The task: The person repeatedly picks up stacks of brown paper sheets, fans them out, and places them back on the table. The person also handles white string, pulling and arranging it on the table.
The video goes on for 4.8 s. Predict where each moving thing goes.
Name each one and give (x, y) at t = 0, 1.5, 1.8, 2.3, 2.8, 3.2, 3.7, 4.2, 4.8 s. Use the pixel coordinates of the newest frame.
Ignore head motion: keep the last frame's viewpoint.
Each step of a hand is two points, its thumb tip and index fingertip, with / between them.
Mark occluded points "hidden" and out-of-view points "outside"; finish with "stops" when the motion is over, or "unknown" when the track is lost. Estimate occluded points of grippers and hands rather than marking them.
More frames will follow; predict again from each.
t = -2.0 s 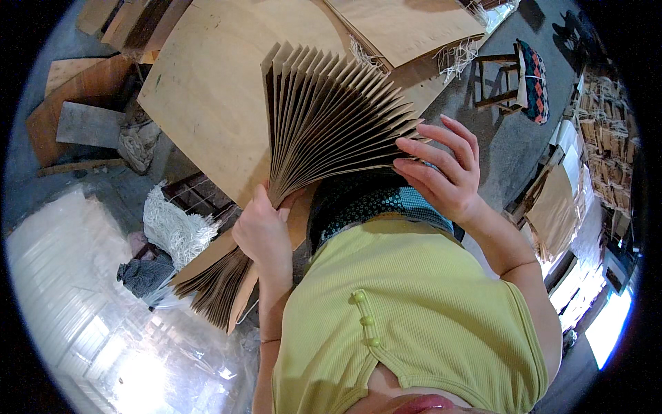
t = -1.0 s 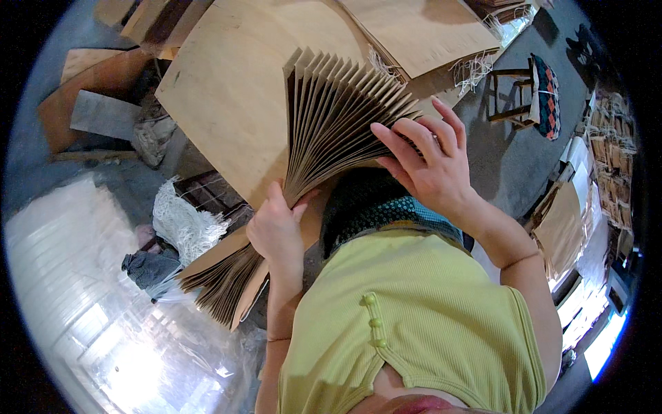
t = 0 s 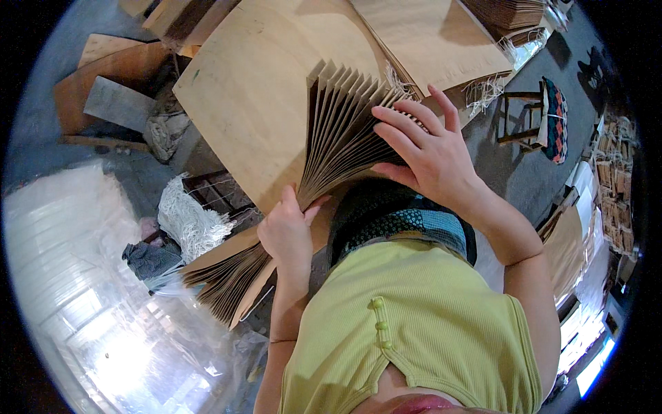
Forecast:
stack of brown paper bags: (321, 176) (295, 208) (296, 216) (306, 197) (358, 184) (342, 134) (401, 24) (407, 23) (411, 24)
left hand: (321, 202)/(291, 190) (276, 250)/(253, 229) (276, 250)/(263, 241) (339, 217)/(336, 207) (349, 234)/(356, 230) (341, 139)/(349, 141) (353, 27)/(350, 37) (346, 44)/(347, 52) (362, 52)/(364, 57)
right hand: (382, 167)/(378, 126) (361, 168)/(329, 140) (359, 158)/(337, 141) (388, 132)/(371, 128) (426, 197)/(414, 178) (490, 92)/(470, 65) (467, 52)/(463, 61) (465, 24)/(467, 22) (463, 22)/(465, 28)

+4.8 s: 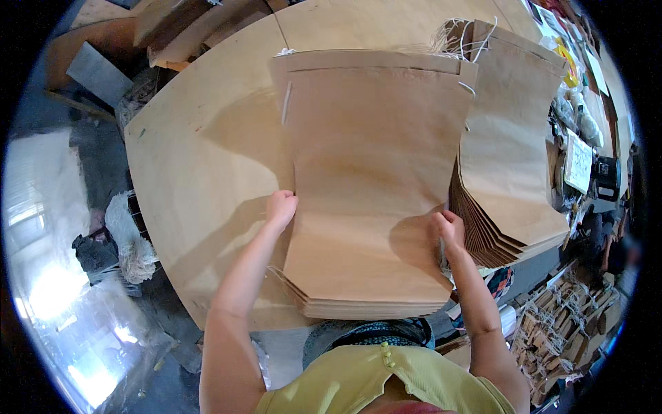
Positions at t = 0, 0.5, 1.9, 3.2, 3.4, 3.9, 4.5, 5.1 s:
stack of brown paper bags: (370, 186) (364, 190) (289, 260) hidden hidden hidden hidden hidden
left hand: (294, 199)/(295, 203) (297, 194)/(291, 199) (253, 186)/(248, 172) (481, 349)/(478, 348) (487, 360)/(484, 359) (475, 378)/(472, 378) (482, 376)/(481, 375) (480, 384)/(479, 383)
right hand: (435, 214)/(435, 215) (428, 226)/(425, 219) (314, 315)/(313, 309) (423, 379)/(422, 375) (435, 380)/(433, 376) (468, 383)/(468, 380) (468, 361)/(468, 359) (479, 383)/(479, 379)

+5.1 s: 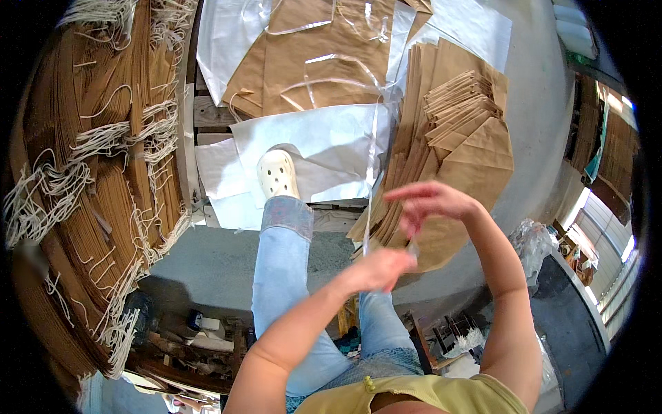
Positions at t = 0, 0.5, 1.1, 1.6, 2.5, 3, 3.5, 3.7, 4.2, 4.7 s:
translucent white plastic strap: (372, 176) (340, 183) (343, 241) (360, 296) (418, 356) (397, 351) (343, 369) (357, 351) (353, 353) (413, 394)
translucent white plastic strap: (346, 59) (351, 59) (400, 338) (410, 396) (419, 388) (383, 371) hidden hidden hidden hidden
left hand: (404, 269)/(403, 268) (399, 267)/(382, 281) (405, 312)/(406, 308) (384, 372)/(389, 367) (428, 398)/(425, 398) (406, 402)/(407, 399) (359, 408)/(359, 405) (368, 392)/(367, 389) (376, 386)/(378, 383) (406, 412)/(409, 411)
right hand: (406, 204)/(390, 199) (376, 103)/(375, 95) (398, 360)/(384, 365) outside (425, 397)/(426, 394) (377, 388)/(378, 386) (363, 385)/(368, 382) (369, 378)/(373, 374) (384, 382)/(389, 381) (406, 373)/(410, 370)

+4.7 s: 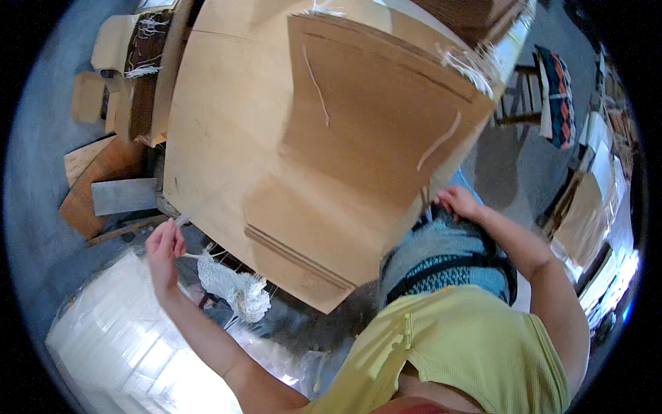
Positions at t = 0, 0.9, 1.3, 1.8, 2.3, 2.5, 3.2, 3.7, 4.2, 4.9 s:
stack of brown paper bags: (352, 171) (352, 171) (352, 171) (352, 171) (352, 171) (352, 171) (352, 171) (352, 171) (367, 153) (383, 152)
translucent white plastic strap: (184, 219) (374, 187) (354, 178) (360, 178) (367, 184) (360, 182) (356, 182) (367, 182) (362, 173) (409, 206)
translucent white plastic strap: hidden (459, 257) (442, 234) hidden hidden hidden hidden hidden hidden hidden
left hand: (180, 221)/(185, 236) (404, 207)/(399, 207) (415, 200)/(410, 212) (398, 214)/(397, 211) (406, 220)/(412, 217) (410, 211)/(413, 210) (409, 226)/(404, 222) (398, 228)/(406, 223) (404, 212)/(398, 219) (390, 201)/(381, 214)
right hand: (439, 193)/(438, 203) (472, 216)/(462, 219) (407, 219)/(402, 221) (426, 211)/(416, 210) (419, 205)/(410, 198) (421, 206)/(414, 201) (408, 227)/(400, 229) (426, 203)/(419, 206) (418, 195)/(417, 199) (438, 219)/(436, 221)

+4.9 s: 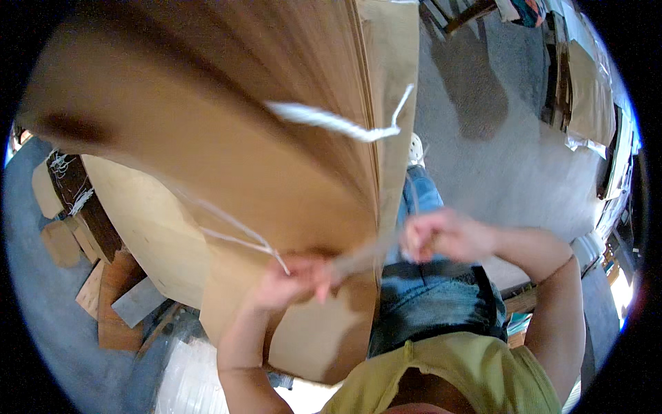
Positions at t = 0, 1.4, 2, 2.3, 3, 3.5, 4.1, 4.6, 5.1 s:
stack of brown paper bags: (274, 202) (263, 213) (263, 213) (263, 213) (271, 202) (235, 292) (218, 306) stops
translucent white plastic strap: (357, 259) (272, 246) (243, 240) (276, 224) (292, 204) (264, 266) (249, 290) stops
left hand: (320, 270)/(320, 289) (354, 241)/(352, 243) (327, 214)/(322, 218) (308, 236)/(297, 241) (211, 197)/(222, 194) (243, 297)/(251, 285) (221, 208)/(221, 207) unknown
right hand: (414, 254)/(411, 258) (382, 218)/(367, 208) (360, 215)/(352, 206) (375, 205)/(382, 193) (378, 178)/(382, 169) (288, 255)/(288, 239) (587, 118)/(589, 124) unknown

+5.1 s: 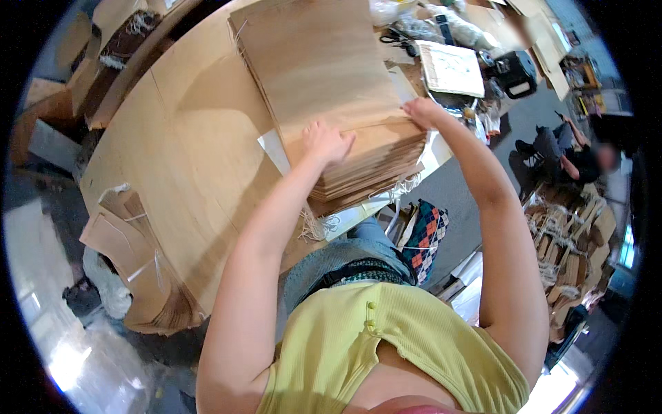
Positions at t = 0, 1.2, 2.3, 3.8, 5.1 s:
thick stack of brown paper bags: (331, 103) (322, 103) (250, 176) (268, 150) (304, 164)
translucent white plastic strap: hidden (392, 98) (333, 172) (318, 72) (289, 183)
left hand: (354, 134)/(337, 130) (276, 130)/(268, 141) (216, 147)/(214, 144) (202, 120)/(200, 127) (316, 223)/(318, 217)
right hand: (402, 112)/(405, 110) (398, 123)/(400, 131) (322, 195)/(327, 204) (362, 139)/(354, 145) (355, 240)/(353, 256)

